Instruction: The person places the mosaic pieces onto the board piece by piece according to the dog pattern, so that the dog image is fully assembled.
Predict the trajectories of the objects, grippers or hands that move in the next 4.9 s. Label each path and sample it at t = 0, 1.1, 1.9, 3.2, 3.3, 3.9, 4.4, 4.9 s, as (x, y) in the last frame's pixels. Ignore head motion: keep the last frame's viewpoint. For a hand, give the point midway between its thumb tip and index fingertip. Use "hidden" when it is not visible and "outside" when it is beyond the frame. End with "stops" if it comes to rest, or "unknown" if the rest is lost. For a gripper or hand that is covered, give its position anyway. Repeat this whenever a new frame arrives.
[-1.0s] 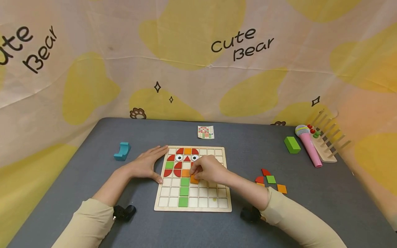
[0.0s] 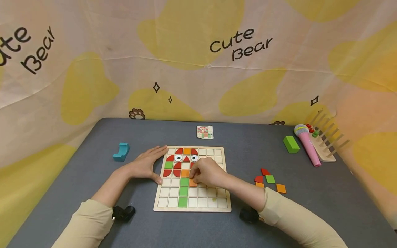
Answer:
orange square tile: (260, 185) (260, 185) (259, 187) (224, 182) (222, 182) (195, 188) (193, 192) (193, 192)
right hand: (190, 180) (247, 172) (258, 189) (222, 183) (219, 183) (194, 185) (191, 189) (191, 191)

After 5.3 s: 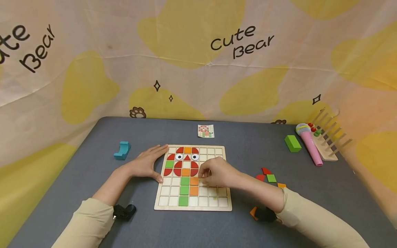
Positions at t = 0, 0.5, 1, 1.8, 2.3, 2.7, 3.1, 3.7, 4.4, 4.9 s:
orange square tile: (254, 213) (254, 213) (254, 213) (253, 210) (241, 198) (222, 184) (209, 179) (203, 182) stops
right hand: (200, 182) (228, 194) (251, 211) (251, 213) (239, 198) (219, 184) (206, 177) (202, 179) (200, 180) (220, 160)

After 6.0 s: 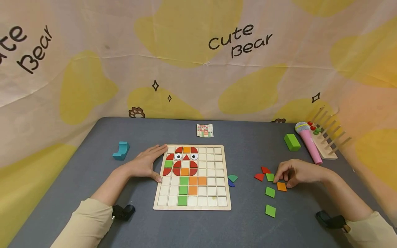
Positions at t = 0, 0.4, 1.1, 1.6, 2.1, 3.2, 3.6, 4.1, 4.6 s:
orange square tile: (282, 187) (282, 187) (281, 185) (262, 178) (231, 177) (202, 190) stops
right hand: (279, 185) (280, 189) (280, 186) (259, 178) (227, 177) (200, 187) (200, 189) (201, 187) (226, 165)

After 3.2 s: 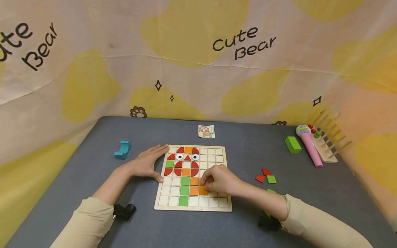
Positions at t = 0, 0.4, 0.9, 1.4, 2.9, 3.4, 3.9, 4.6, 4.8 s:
teal quarter-circle tile: (234, 179) (234, 179) (234, 179) (234, 179) (234, 179) (234, 179) (233, 179) (223, 174) (217, 178)
right hand: (202, 188) (201, 189) (203, 188) (228, 166) (264, 172) (249, 173) (230, 180) (219, 177) (213, 178)

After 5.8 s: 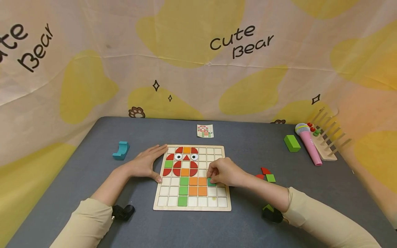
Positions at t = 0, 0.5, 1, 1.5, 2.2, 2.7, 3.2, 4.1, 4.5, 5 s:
green square tile: (270, 178) (270, 178) (270, 178) (270, 178) (271, 180) (267, 178) (243, 181) (212, 188) (212, 191) (212, 191)
right hand: (208, 182) (215, 171) (250, 165) (269, 176) (270, 180) (265, 177) (240, 180) (211, 186) stops

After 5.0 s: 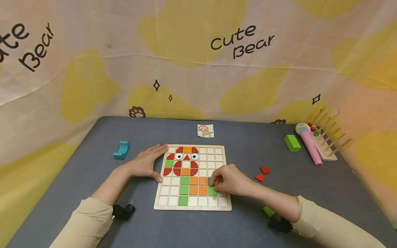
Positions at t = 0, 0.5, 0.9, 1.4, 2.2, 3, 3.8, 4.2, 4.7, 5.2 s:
green square tile: (271, 193) (271, 193) (271, 193) (271, 193) (271, 192) (253, 183) (217, 194) (213, 199) stops
right hand: (213, 188) (239, 170) (264, 182) (269, 192) (270, 194) (249, 185) (216, 192) (212, 197) stops

